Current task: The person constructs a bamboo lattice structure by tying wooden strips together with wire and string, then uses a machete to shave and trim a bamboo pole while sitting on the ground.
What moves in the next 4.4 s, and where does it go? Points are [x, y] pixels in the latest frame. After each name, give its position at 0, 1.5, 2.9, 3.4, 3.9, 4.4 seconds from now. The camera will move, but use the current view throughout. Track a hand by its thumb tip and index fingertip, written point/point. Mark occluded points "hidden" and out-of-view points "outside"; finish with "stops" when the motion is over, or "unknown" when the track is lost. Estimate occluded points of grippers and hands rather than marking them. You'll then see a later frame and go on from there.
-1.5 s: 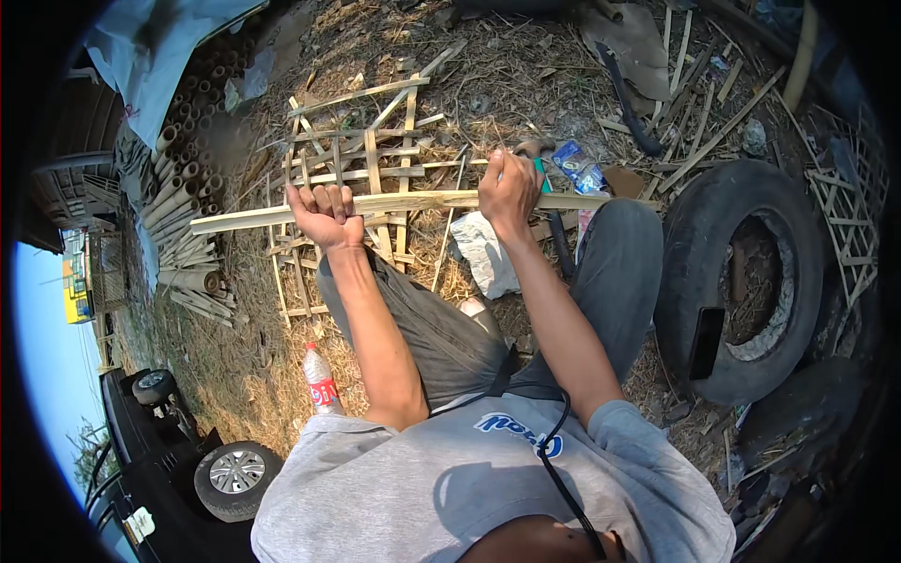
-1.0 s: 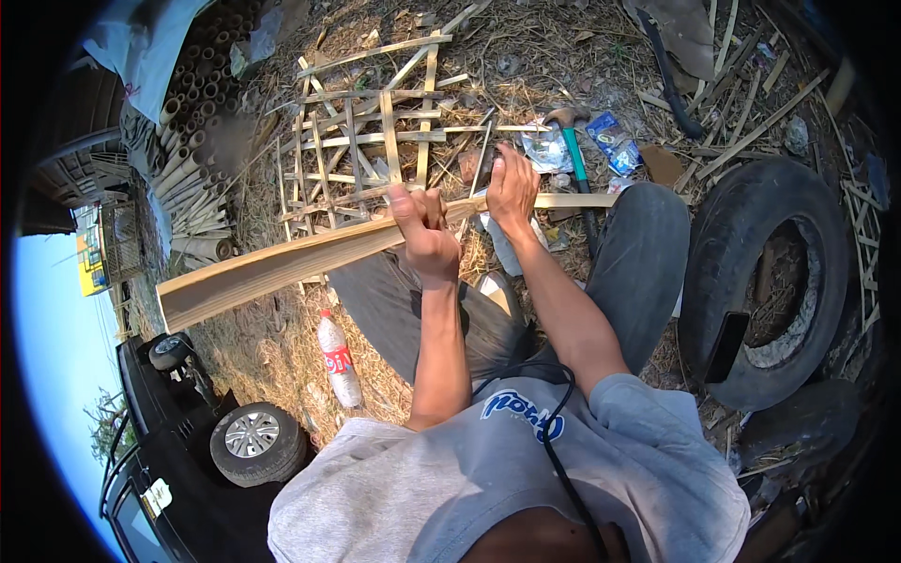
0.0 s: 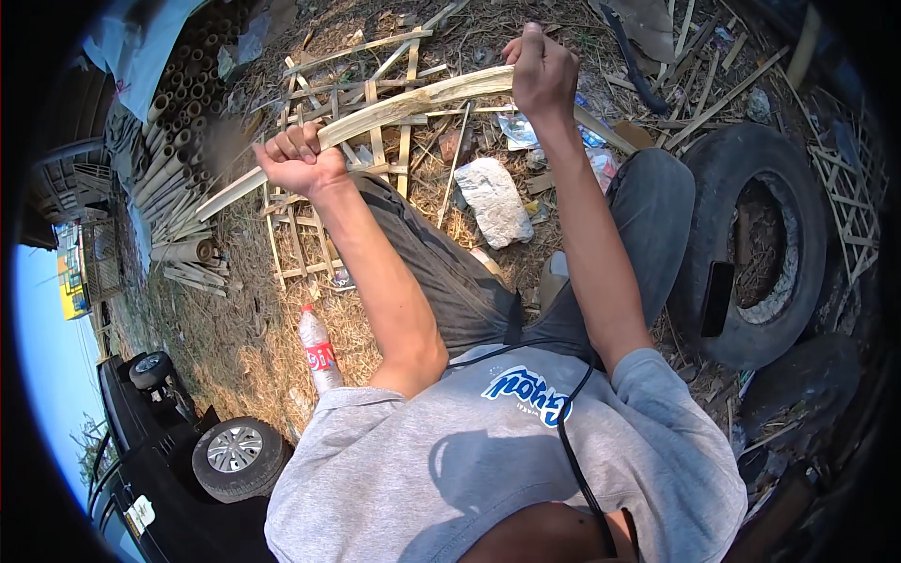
split bamboo strip: [387, 113] [400, 117] [481, 77] [537, 94] [531, 109] outside
split bamboo strip with frayed end: hidden hidden [518, 165] [503, 92] [482, 13] outside
machete with black handle: [629, 63] [629, 63] [629, 63] [629, 63] [637, 34] outside
left hand: [250, 145]/[278, 165] [483, 31]/[482, 76] outside [656, 60]/[656, 49] [631, 63]/[629, 55] outside
right hand: [530, 25]/[509, 58] [536, 44]/[529, 78] outside [637, 80]/[649, 80] [594, 89]/[602, 96] outside

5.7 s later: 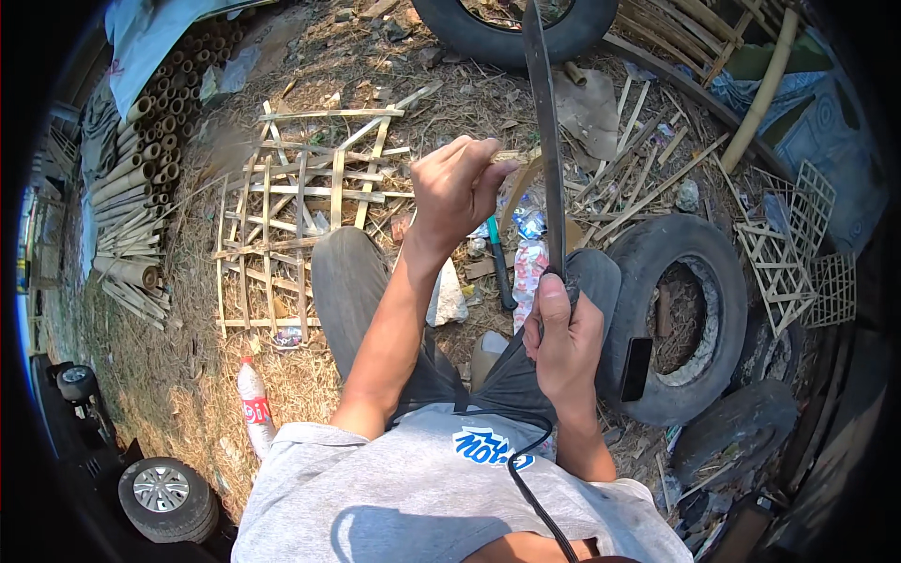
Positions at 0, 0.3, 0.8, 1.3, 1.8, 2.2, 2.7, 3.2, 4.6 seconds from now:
split bamboo strip: [504, 160] [515, 162] [494, 116] [487, 111] [426, 146] [370, 150] [364, 153] [366, 163] [388, 161]
split bamboo strip with frayed end: [520, 187] [519, 181] [518, 173] [542, 158] [579, 206] stops
machete with black handle: [552, 176] [513, 162] [534, 151] [522, 186] [514, 223] [525, 206] [484, 207] [472, 214] [486, 237]
left hand: [511, 163]/[497, 150] [510, 159]/[504, 152] [502, 121]/[490, 117] [485, 107]/[482, 111] [413, 78]/[414, 84] [306, 81]/[318, 92] [295, 78]/[305, 89] [294, 74]/[309, 88] [316, 61]/[329, 80]
right hand: [545, 281]/[525, 310] [525, 263]/[521, 287] [533, 236]/[526, 267] [535, 239]/[533, 281] [526, 229]/[527, 263] [527, 200]/[523, 226] [516, 210]/[504, 229] [500, 245]/[498, 255] [494, 271]/[497, 281]

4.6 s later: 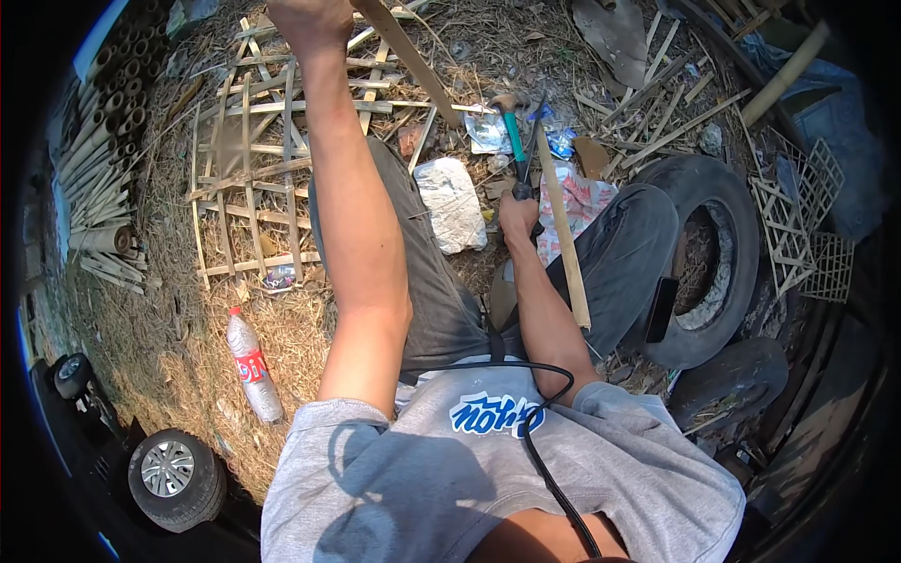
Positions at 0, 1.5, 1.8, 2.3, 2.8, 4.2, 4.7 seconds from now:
split bamboo strip: [408, 53] [477, 40] [476, 38] [448, 49] [468, 57] [400, 56] [409, 64]
machete with black handle: [531, 152] [578, 36] [504, 19] [454, 40] [471, 54] [424, 103] [427, 119]
left hand: outside outside outside outside outside outside/[314, 4] [313, 5]/[332, 2]
right hand: [507, 190]/[509, 202] [605, 122]/[545, 196] [541, 123]/[507, 199] [488, 125]/[488, 191] [493, 129]/[482, 171] [430, 152]/[426, 192] [435, 144]/[424, 188]

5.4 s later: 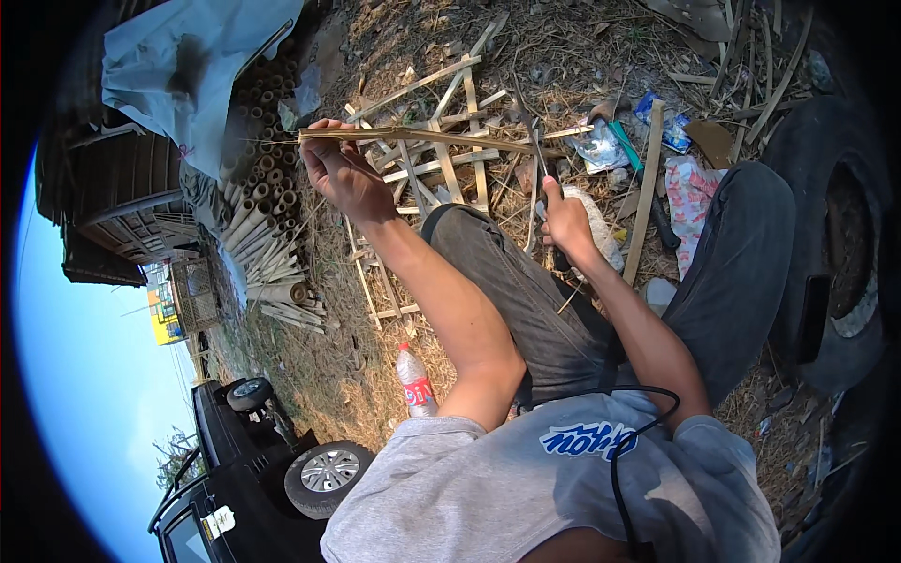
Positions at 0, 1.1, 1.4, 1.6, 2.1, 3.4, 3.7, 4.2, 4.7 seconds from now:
split bamboo strip: [420, 135] [455, 130] [445, 138] [453, 129] [505, 64] [538, 125] [519, 151] [505, 122] [483, 135]
machete with black handle: [536, 145] [518, 161] [559, 163] [540, 134] [632, 82] [686, 93] [661, 92] [580, 104] [539, 153]
left hand: [305, 140]/[321, 123] [367, 78]/[373, 87] [372, 79]/[373, 122] [398, 65]/[390, 110] [533, 79]/[511, 90] [602, 110]/[605, 118] [537, 51]/[555, 38] [391, 47]/[430, 83] [347, 94]/[391, 116]
right hand: [541, 180]/[549, 221] [525, 184]/[535, 228] [561, 181]/[560, 220] [558, 163]/[554, 205] [657, 118]/[624, 176] [631, 120]/[633, 128] [612, 127]/[615, 137] [589, 131]/[584, 185] [546, 182]/[561, 224]

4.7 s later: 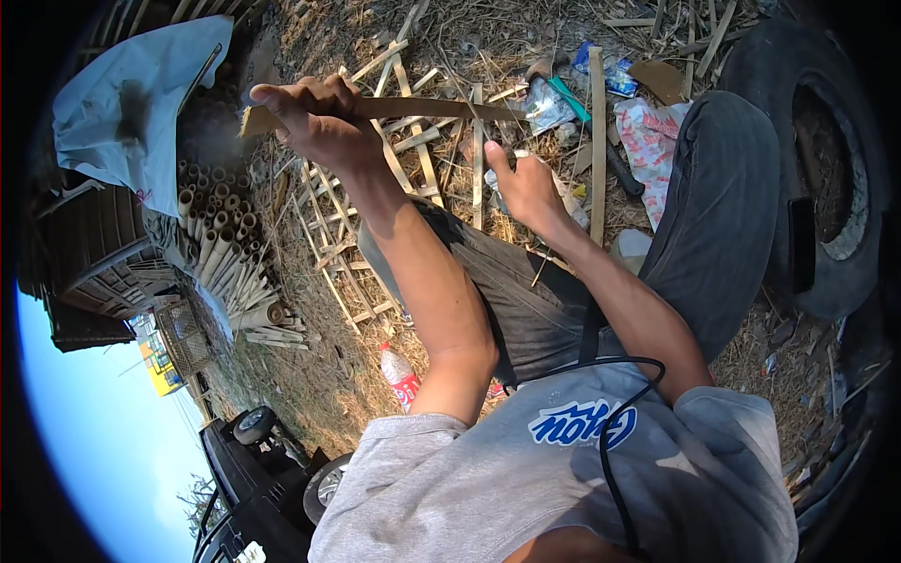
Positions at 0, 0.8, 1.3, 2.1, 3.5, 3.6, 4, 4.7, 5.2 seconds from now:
split bamboo strip: [397, 107] [364, 118] [488, 127] stops
split bamboo strip with frayed end: [598, 152] [598, 152] [598, 152] [568, 157] [433, 289] [429, 285] [398, 303] [425, 304] [439, 288]
machete with black handle: [476, 120] [507, 99] [637, 105] [633, 78] [524, 173] [526, 169] [513, 194] [512, 197] [508, 182]
left hand: [251, 98]/[304, 110] [176, 129]/[234, 127] [501, 58]/[441, 42] [575, 133]/[569, 149] [413, 246]/[424, 246] [412, 245]/[424, 244] [388, 259]/[406, 256] [339, 442]/[349, 293] [267, 407]/[387, 366]
right hand: [487, 148]/[513, 190] [512, 126]/[523, 171] [633, 95]/[609, 135] [630, 79]/[619, 125] [541, 211]/[564, 238] [542, 214]/[564, 242] [536, 228]/[557, 248] [531, 230]/[551, 254] [535, 226]/[553, 238]

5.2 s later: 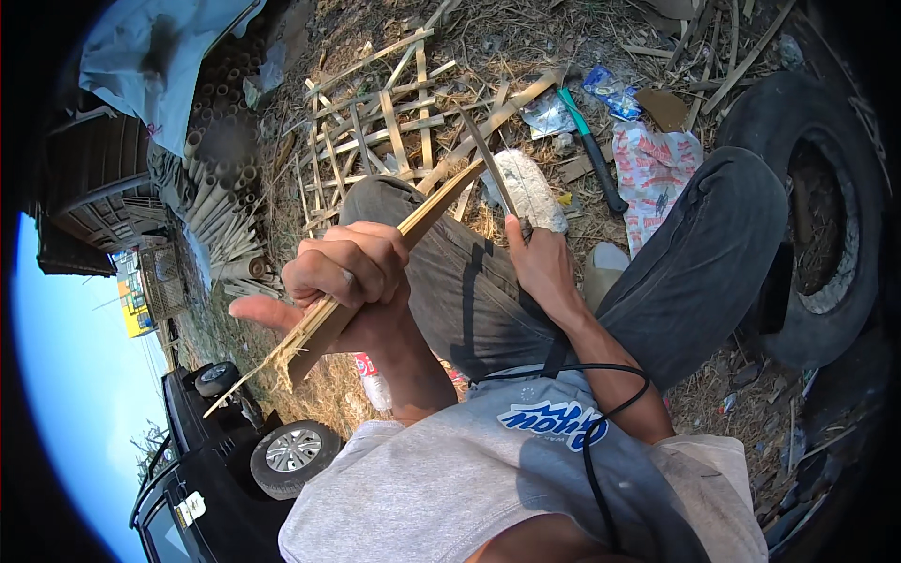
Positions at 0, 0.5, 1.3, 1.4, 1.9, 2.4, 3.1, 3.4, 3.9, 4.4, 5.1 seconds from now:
split bamboo strip with frayed end: [401, 236] [368, 183] [324, 167] [325, 143] [361, 159] [364, 152] [369, 156] [367, 158] [368, 174] [370, 167] [311, 136]
machete with black handle: [496, 176] [520, 175] [517, 168] [517, 156] [505, 174] [506, 174] [521, 179] [515, 172] [506, 169] [487, 173] [507, 124]
left hand: [235, 318]/[346, 300] [263, 183]/[345, 213] [261, 135]/[315, 173] [263, 112]/[316, 151] [216, 215]/[269, 176] [211, 213]/[269, 166] [215, 223]/[266, 176] [217, 222]/[260, 170] [220, 246]/[264, 186] [227, 239]/[270, 189] [229, 177]/[343, 107]
right hand: [513, 220]/[529, 236] [524, 205]/[535, 212] [533, 199]/[539, 239] [531, 197]/[539, 237] [519, 213]/[524, 225] [515, 212]/[521, 214] [516, 217]/[522, 221] [521, 206]/[522, 231] [518, 199]/[516, 224] [507, 205]/[514, 212] [532, 170]/[526, 215]

